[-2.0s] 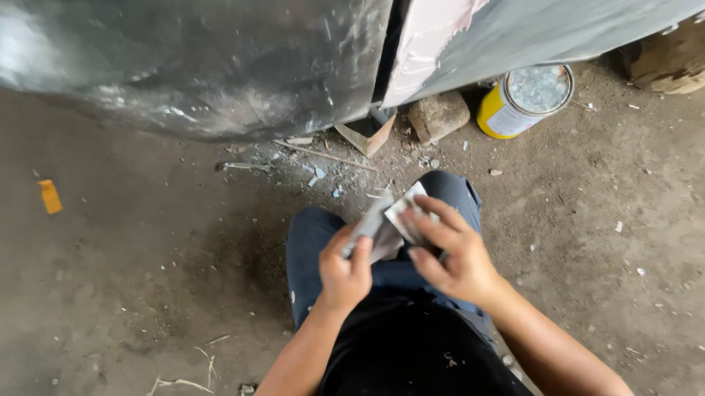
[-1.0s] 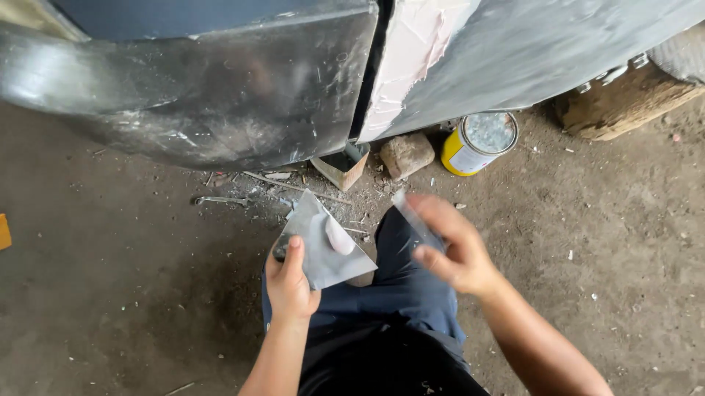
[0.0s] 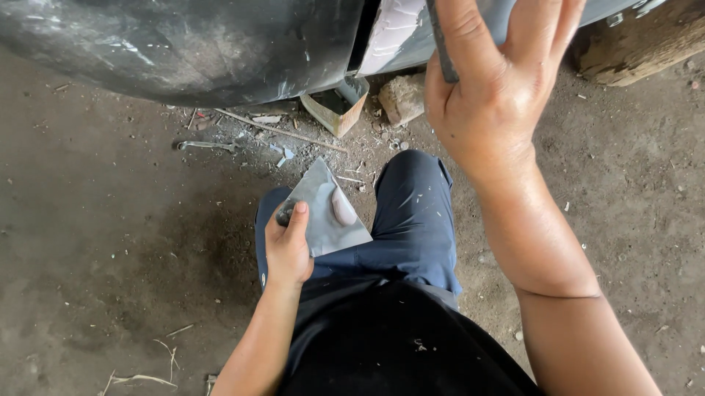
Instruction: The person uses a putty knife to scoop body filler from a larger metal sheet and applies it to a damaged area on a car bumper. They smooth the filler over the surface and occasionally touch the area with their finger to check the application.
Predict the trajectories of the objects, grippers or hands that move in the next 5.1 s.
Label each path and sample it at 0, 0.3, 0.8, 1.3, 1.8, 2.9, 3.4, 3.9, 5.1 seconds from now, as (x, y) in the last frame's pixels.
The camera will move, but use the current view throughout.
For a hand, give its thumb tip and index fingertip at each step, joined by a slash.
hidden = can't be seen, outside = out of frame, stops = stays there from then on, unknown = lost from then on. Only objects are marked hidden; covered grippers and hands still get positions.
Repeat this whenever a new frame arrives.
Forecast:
larger triangular metal filler sheet: (324, 213) (324, 215) (322, 219) (321, 225) (319, 228) (336, 203) (330, 207) (318, 213) (367, 216)
small metal putty knife: (463, 33) (446, 44) (425, 60) (420, 72) (399, 88) (539, 36) (453, 51) (387, 86) (394, 222)
left hand: (301, 205)/(309, 202) (301, 206)/(311, 201) (300, 212)/(309, 208) (300, 216)/(310, 210) (297, 221)/(307, 214) (310, 193)/(318, 185) (305, 197)/(315, 187) (293, 203)/(298, 192) (361, 225)/(361, 208)
right hand: (464, 64)/outside (438, 74)/(410, 6) (418, 91)/(393, 39) (409, 113)/(386, 69) (395, 110)/(371, 88) (555, 13)/outside (507, 21)/(500, 50) (393, 84)/(393, 70) (388, 268)/(374, 242)

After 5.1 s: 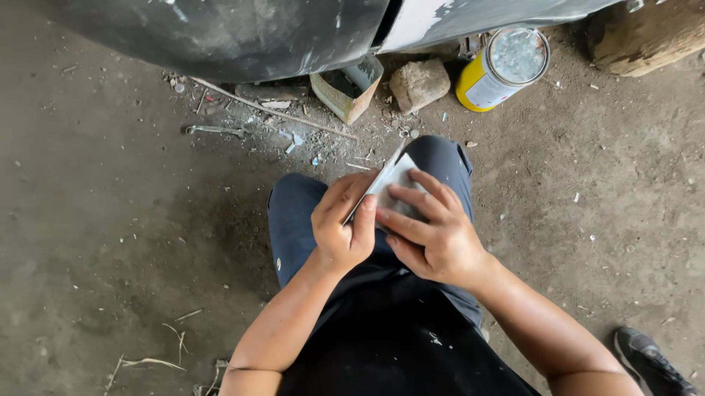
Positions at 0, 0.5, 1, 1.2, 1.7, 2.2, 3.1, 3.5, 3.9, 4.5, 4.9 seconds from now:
larger triangular metal filler sheet: (374, 185) (471, 114) outside (354, 96) hidden hidden hidden hidden hidden hidden hidden
small metal putty knife: (401, 192) (550, 138) (606, 149) (576, 74) outside outside outside outside outside outside outside
left hand: (369, 194)/(369, 177) (453, 101)/(455, 97) outside outside/(338, 34) unknown
right hand: (394, 239)/(381, 212) (548, 190)/(554, 149) (602, 203)/(606, 151) (627, 133)/(583, 94) outside outside outside outside outside outside outside

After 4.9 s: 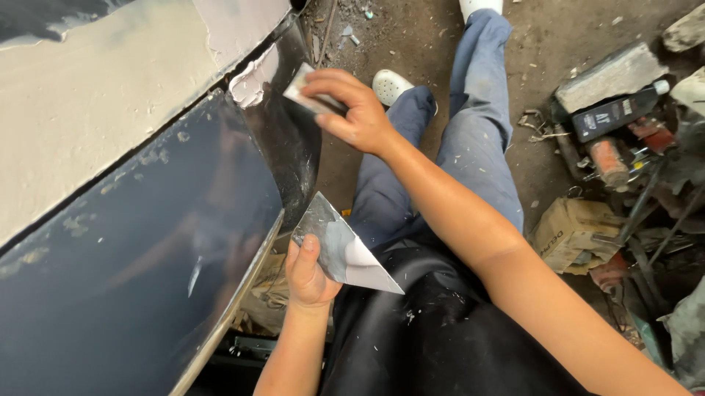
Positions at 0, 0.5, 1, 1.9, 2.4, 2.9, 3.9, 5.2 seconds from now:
larger triangular metal filler sheet: (339, 246) (398, 213) outside outside (402, 245) (360, 194) (350, 182) (345, 183)
small metal putty knife: (311, 91) (464, 281) outside outside (498, 145) (310, 70) (311, 55) (316, 48)
left hand: (308, 239)/(319, 209) (356, 211)/(374, 183) outside outside/(464, 390) (364, 254)/(368, 218) (333, 190)/(341, 167) (323, 177)/(334, 162) (317, 179)/(326, 164)
right hand: (323, 118)/(312, 90) (475, 318)/(455, 280) outside outside (542, 164)/(502, 120) (317, 100)/(307, 65) (316, 84)/(307, 53) (321, 71)/(313, 45)

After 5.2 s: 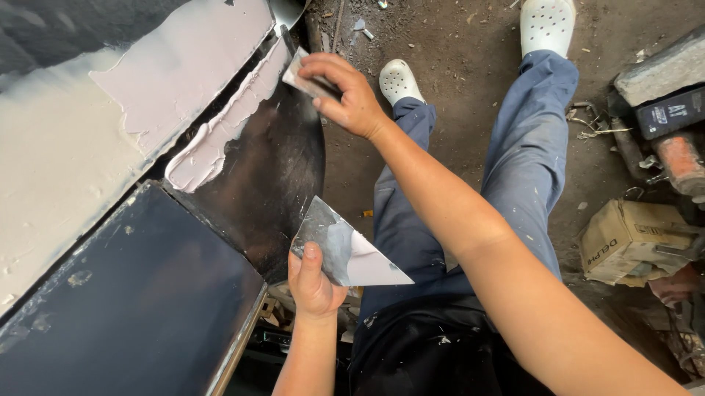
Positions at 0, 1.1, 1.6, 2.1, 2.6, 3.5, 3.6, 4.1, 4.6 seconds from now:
larger triangular metal filler sheet: (344, 246) (347, 231) outside hidden outside outside outside outside hidden
small metal putty knife: (308, 75) (373, 115) outside outside outside outside outside hidden outside
left hand: (308, 247)/(322, 220) (315, 234)/(319, 200) outside/(381, 368) unknown
right hand: (315, 102)/(304, 71) (393, 148)/(380, 112) outside outside outside outside outside unknown

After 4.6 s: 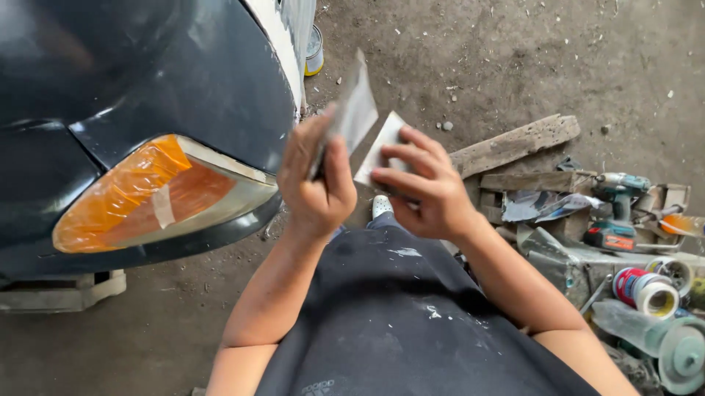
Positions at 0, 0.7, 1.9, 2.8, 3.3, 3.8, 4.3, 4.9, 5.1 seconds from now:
larger triangular metal filler sheet: (348, 117) (367, 129) (353, 104) (293, 115) (311, 144) (313, 140) stops
small metal putty knife: (386, 156) (415, 108) (419, 96) (339, 153) (295, 156) (291, 152) (291, 145) stops
left hand: (337, 136)/(330, 111) (359, 130)/(361, 109) (333, 111)/(329, 92) (291, 121)/(265, 108) (305, 144)/(298, 137) (308, 140)/(302, 135) stops
right hand: (395, 195)/(377, 173) (404, 151)/(402, 116) (414, 139)/(414, 100) (346, 149)/(335, 145) (297, 152)/(295, 150) (291, 148)/(287, 148) stops

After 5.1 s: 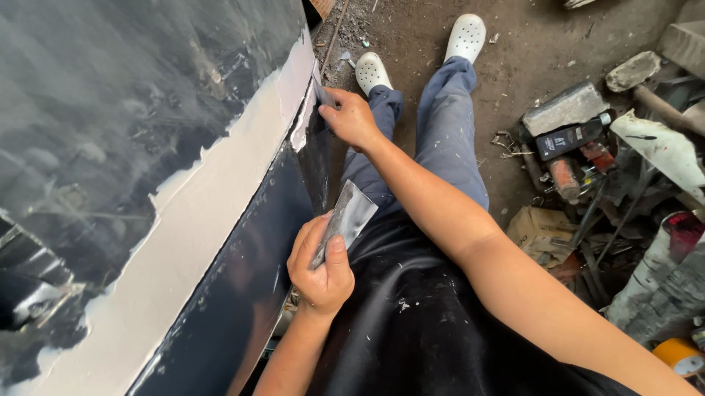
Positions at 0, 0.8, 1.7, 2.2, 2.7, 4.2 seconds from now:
larger triangular metal filler sheet: (346, 218) (355, 230) (368, 251) (375, 269) (373, 290) (398, 265)
small metal putty knife: (324, 93) (323, 118) (324, 152) (324, 164) (375, 159) (331, 165)
left hand: (338, 234)/(328, 214) (346, 248)/(336, 228) (364, 264)/(355, 246) (370, 284)/(361, 264) (352, 302)/(350, 276) (372, 263)/(380, 243)
right hand: (321, 108)/(319, 89) (319, 133)/(319, 105) (320, 167)/(319, 136) (320, 183)/(319, 150) (390, 179)/(380, 148) (358, 175)/(336, 175)

